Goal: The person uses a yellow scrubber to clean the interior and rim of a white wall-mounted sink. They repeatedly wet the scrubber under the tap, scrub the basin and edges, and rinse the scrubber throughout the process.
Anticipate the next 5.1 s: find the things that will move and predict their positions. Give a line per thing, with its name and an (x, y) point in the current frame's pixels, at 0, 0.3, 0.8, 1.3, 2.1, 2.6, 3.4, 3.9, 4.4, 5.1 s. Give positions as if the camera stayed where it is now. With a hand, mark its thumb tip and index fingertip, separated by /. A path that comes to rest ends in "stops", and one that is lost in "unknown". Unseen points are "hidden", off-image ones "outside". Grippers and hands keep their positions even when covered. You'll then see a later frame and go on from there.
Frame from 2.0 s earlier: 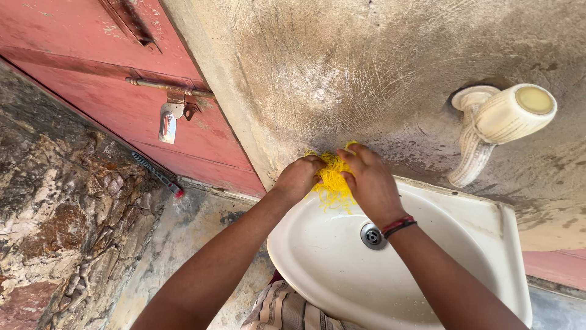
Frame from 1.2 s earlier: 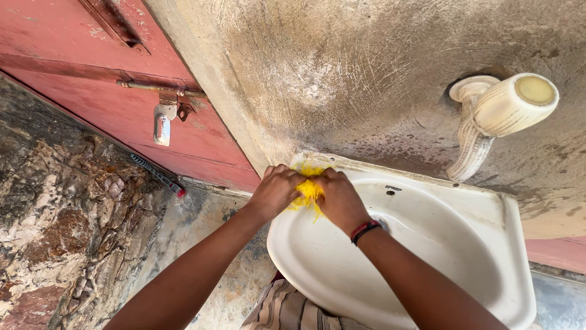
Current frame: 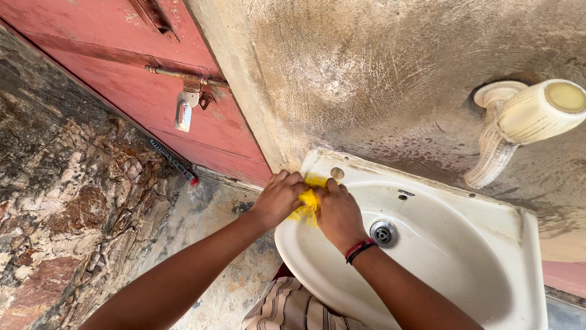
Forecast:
yellow stringy scrubber: (309, 199) (305, 211) (321, 174) (359, 180) (351, 187) (330, 178) (369, 188) (344, 190) (391, 208) (348, 198)
left hand: (300, 205)/(306, 190) (296, 216)/(302, 199) (312, 170)/(313, 169) (344, 174)/(352, 171) (344, 205)/(340, 182) (319, 190)/(332, 162) (352, 197)/(365, 179) (342, 204)/(341, 168) (376, 215)/(384, 183) (346, 207)/(340, 169)
right hand: (320, 208)/(317, 192) (318, 217)/(315, 206) (329, 168)/(326, 164) (360, 191)/(365, 168) (358, 199)/(352, 176) (327, 188)/(328, 170) (365, 210)/(365, 185) (346, 200)/(340, 175) (391, 228)/(384, 192) (354, 210)/(343, 179)

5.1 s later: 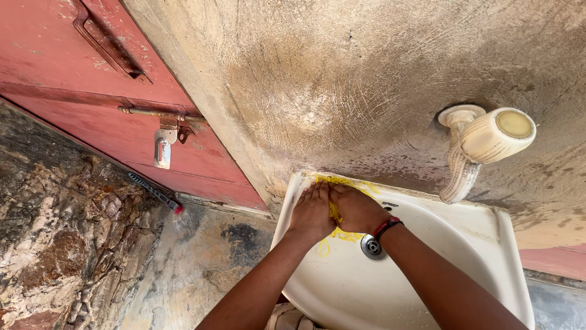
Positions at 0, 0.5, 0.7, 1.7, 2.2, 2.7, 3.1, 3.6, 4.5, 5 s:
yellow stringy scrubber: (333, 209) (337, 213) (332, 190) (319, 183) (329, 184) (354, 194) (319, 188) (361, 199) (317, 187) (378, 201)
left hand: (333, 219)/(322, 182) (332, 221)/(334, 189) (313, 197)/(328, 178) (312, 201)/(320, 174) (315, 193)/(325, 176) (337, 201)/(348, 185) (312, 192)/(319, 184) (348, 204)/(357, 187) (301, 194)/(308, 185) (357, 203)/(368, 193)
right hand: (341, 220)/(326, 192) (345, 214)/(337, 198) (342, 201)/(333, 181) (321, 200)/(321, 182) (334, 197)/(333, 184) (355, 202)/(355, 191) (320, 198)/(321, 177) (363, 211)/(362, 188) (318, 197)/(314, 171) (377, 211)/(377, 187)

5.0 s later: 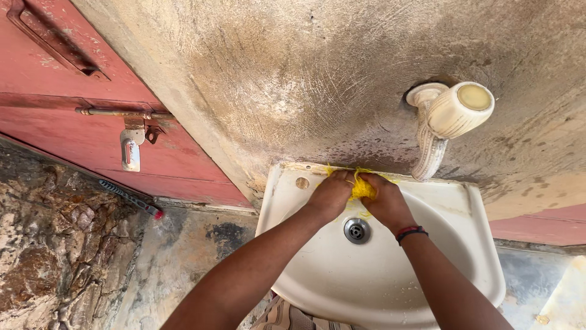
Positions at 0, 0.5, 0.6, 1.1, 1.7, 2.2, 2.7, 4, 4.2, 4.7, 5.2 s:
yellow stringy scrubber: (362, 188) (335, 178) (333, 184) (319, 190) (318, 183) (353, 194) (293, 182) (291, 183) (289, 199) (301, 252) (328, 246)
left hand: (342, 191)/(352, 180) (330, 182)/(335, 161) (319, 189)/(330, 171) (315, 198)/(318, 176) (307, 189)/(313, 167) (338, 198)/(347, 179) (280, 188)/(286, 169) (276, 185)/(284, 173) (274, 204)/(284, 187) (285, 252)/(287, 247) (314, 241)/(316, 239)
right hand: (362, 198)/(360, 175) (342, 189)/(337, 167) (335, 205)/(332, 176) (329, 196)/(324, 173) (329, 192)/(327, 172) (358, 203)/(356, 184) (300, 187)/(292, 167) (305, 180)/(295, 169) (306, 203)/(294, 189) (307, 250)/(303, 243) (338, 246)/(333, 239)

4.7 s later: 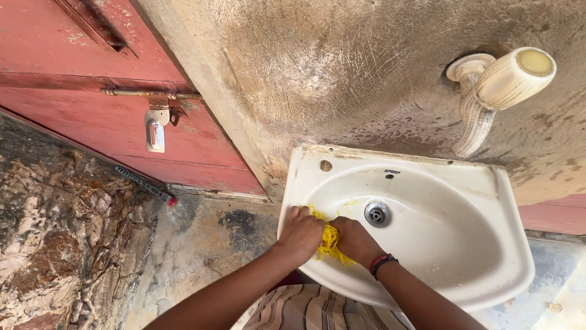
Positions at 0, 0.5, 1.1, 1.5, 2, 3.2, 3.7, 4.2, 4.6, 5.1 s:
yellow stringy scrubber: (329, 238) (353, 234) (410, 265) (362, 252) (331, 249) (404, 278) (312, 243) (401, 293) (322, 271) (288, 243)
left hand: (313, 238)/(315, 233) (339, 229)/(341, 227) (389, 269)/(393, 261) (343, 246)/(346, 244) (309, 242)/(318, 242) (393, 292)/(400, 270) (294, 243)/(315, 229) (377, 301)/(386, 278) (302, 262)/(321, 255) (281, 229)/(297, 212)
right hand: (334, 237)/(330, 230) (364, 233)/(359, 227) (424, 264)/(410, 259) (372, 256)/(365, 249) (343, 257)/(335, 243) (420, 282)/(403, 258) (320, 259)/(329, 233) (416, 305)/(413, 277) (327, 289)/(334, 255) (293, 267)/(301, 233)

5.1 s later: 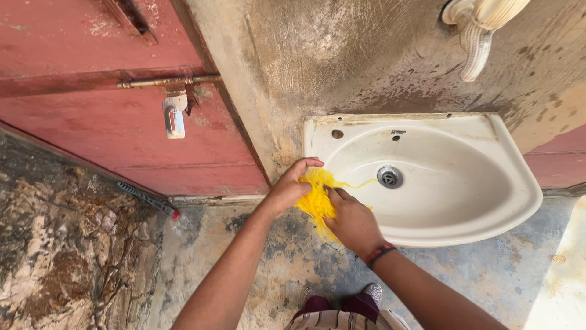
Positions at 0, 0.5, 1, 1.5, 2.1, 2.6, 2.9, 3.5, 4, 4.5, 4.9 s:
yellow stringy scrubber: (317, 199) (424, 221) (376, 212) (410, 210) (408, 190) (482, 155) (498, 160) (492, 161) (478, 145) (468, 140) (463, 146)
left hand: (308, 187)/(320, 170) (342, 215)/(332, 215) (339, 207)/(332, 210) (386, 222)/(365, 219) (414, 194)/(384, 166) (478, 146)/(460, 150) (497, 157)/(501, 133) (488, 165)/(489, 155) (475, 150)/(475, 140) (460, 149)/(461, 136) (457, 146)/(461, 130)
right hand: (326, 219)/(328, 187) (435, 231)/(434, 210) (399, 218)/(384, 203) (419, 198)/(413, 199) (405, 190)/(387, 184) (492, 169)/(491, 138) (502, 165)/(498, 155) (503, 169)/(496, 158) (484, 151)/(484, 145) (473, 148)/(473, 140) (468, 146)/(465, 137)

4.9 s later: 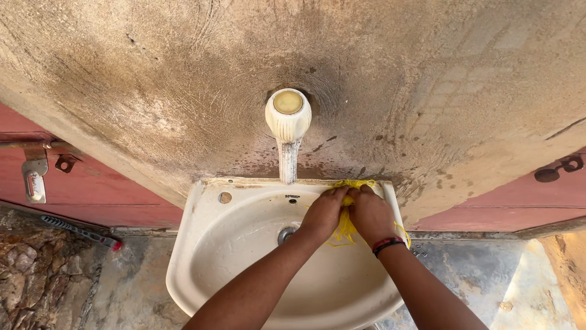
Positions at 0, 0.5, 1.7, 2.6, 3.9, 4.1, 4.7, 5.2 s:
yellow stringy scrubber: (348, 207) (332, 208) (334, 239) (334, 220) (344, 222) (358, 226) (278, 229) (252, 243)
left hand: (341, 207)/(348, 188) (327, 200)/(333, 184) (330, 230)/(327, 222) (300, 209)/(308, 201) (301, 208)/(308, 204) (300, 209)/(314, 197) (273, 231)/(271, 208) (256, 228)/(262, 221)
right hand: (352, 208)/(352, 196) (334, 204)/(336, 193) (344, 234)/(351, 218) (343, 210)/(341, 203) (352, 207)/(357, 201) (364, 212)/(372, 206) (295, 216)/(301, 201) (246, 257)/(244, 209)

